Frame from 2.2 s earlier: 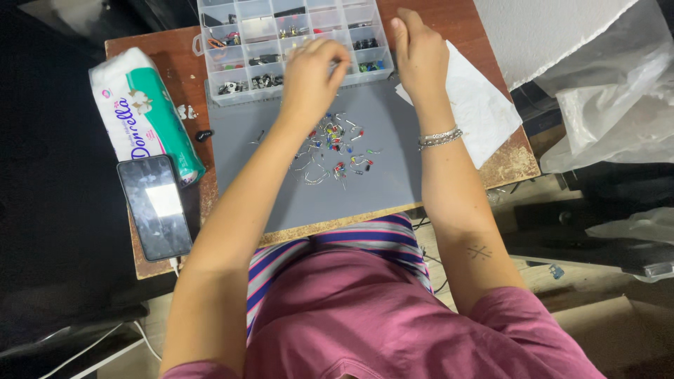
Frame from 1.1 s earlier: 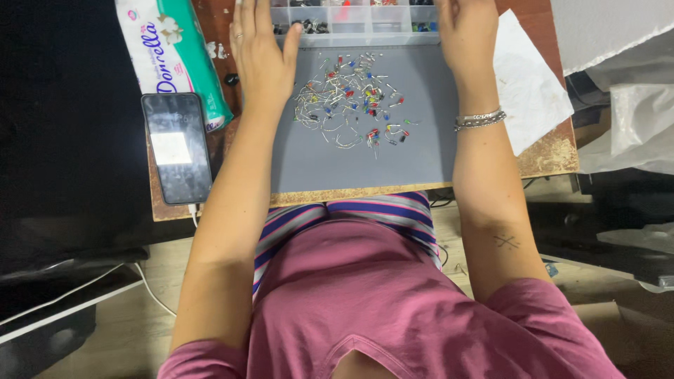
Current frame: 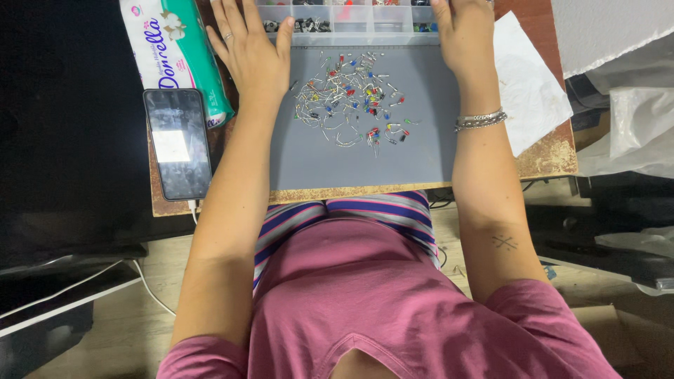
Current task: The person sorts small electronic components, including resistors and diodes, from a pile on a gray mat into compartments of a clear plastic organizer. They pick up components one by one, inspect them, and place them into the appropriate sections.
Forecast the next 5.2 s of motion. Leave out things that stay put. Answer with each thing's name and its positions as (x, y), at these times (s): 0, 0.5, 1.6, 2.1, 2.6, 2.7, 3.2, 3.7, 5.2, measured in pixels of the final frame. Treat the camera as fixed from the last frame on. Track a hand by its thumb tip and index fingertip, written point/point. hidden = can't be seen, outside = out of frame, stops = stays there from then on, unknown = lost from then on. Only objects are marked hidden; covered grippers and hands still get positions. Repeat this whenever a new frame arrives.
right hand: outside/(445, 11) (430, 5)/outside (427, 5)/outside (427, 6)/outside (432, 3)/outside (432, 3)/outside (433, 5)/outside (430, 7)/outside (358, 120)/(362, 121)

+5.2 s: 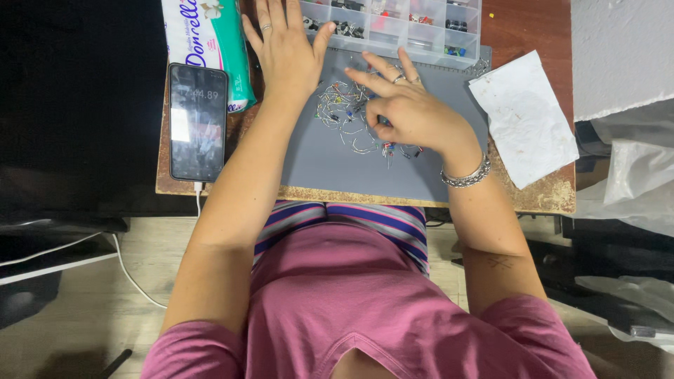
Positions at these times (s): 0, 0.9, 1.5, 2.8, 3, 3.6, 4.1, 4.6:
small metal pin component: (376, 128) (439, 31) (421, 54) (390, 70) (389, 65) hidden hidden hidden
left hand: (331, 22)/outside (333, 21)/outside (333, 22)/outside (386, 74)/(377, 68) (382, 63)/(376, 64) (350, 25)/(359, 24) (373, 50)/(375, 38) (384, 65)/(379, 61)
right hand: (380, 128)/(385, 130) (444, 34)/(440, 35) (427, 55)/(427, 56) (394, 70)/(401, 73) (398, 64)/(400, 67) (487, 18)/(482, 17) (435, 34)/(434, 37) (394, 58)/(397, 61)

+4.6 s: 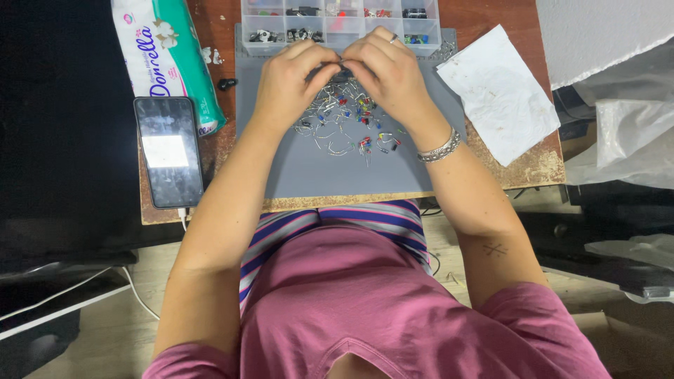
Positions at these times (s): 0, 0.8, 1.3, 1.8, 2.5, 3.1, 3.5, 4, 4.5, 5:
small metal pin component: (340, 60) (332, 57) (336, 59) (335, 58) (335, 61) (332, 63) (331, 62) (324, 48) (334, 55) (333, 58)
left hand: (338, 65)/(333, 62) (325, 59)/(326, 62) (329, 63)/(330, 64) (328, 62)/(329, 63) (328, 62)/(329, 65) (327, 66)/(326, 65) (326, 66)/(325, 64) (320, 52)/(320, 50) (326, 55)/(324, 56) (327, 63)/(328, 60)
right hand: (343, 57)/(347, 59) (383, 59)/(377, 44) (380, 50)/(376, 41) (390, 31)/(385, 29) (431, 0)/outside outside outside (340, 50)/(336, 41) (336, 56)/(336, 58) (338, 60)/(338, 64)

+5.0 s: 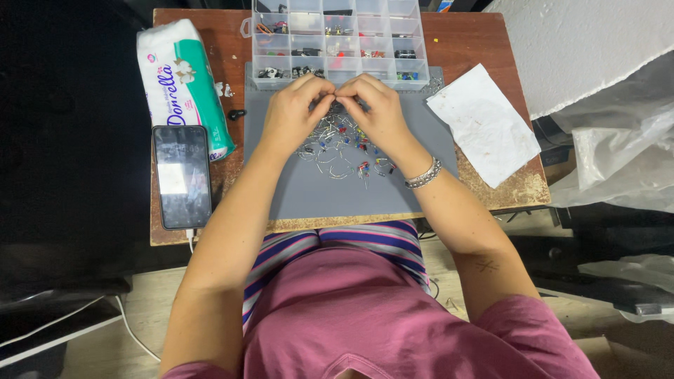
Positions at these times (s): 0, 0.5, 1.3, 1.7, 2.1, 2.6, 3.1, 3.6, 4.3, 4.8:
small metal pin component: hidden hidden hidden hidden hidden (341, 101) (338, 101) (334, 103) (339, 98) (417, 60)
left hand: (329, 99)/(330, 96) (326, 95)/(329, 91) (326, 94)/(328, 94) (320, 90)/(323, 89) (318, 89)/(322, 89) (321, 95)/(324, 91) (326, 103)/(327, 100) (327, 112)/(325, 108) (335, 101)/(334, 98) (333, 102)/(336, 98)
right hand: (339, 96)/(340, 100) (410, 47)/(405, 43) (413, 22)/(401, 12) (355, 93)/(353, 94) (342, 106)/(347, 107) (350, 102)/(351, 101) (350, 106)/(353, 104) (345, 107)/(342, 105) (348, 98)/(349, 97) (422, 66)/(418, 62)

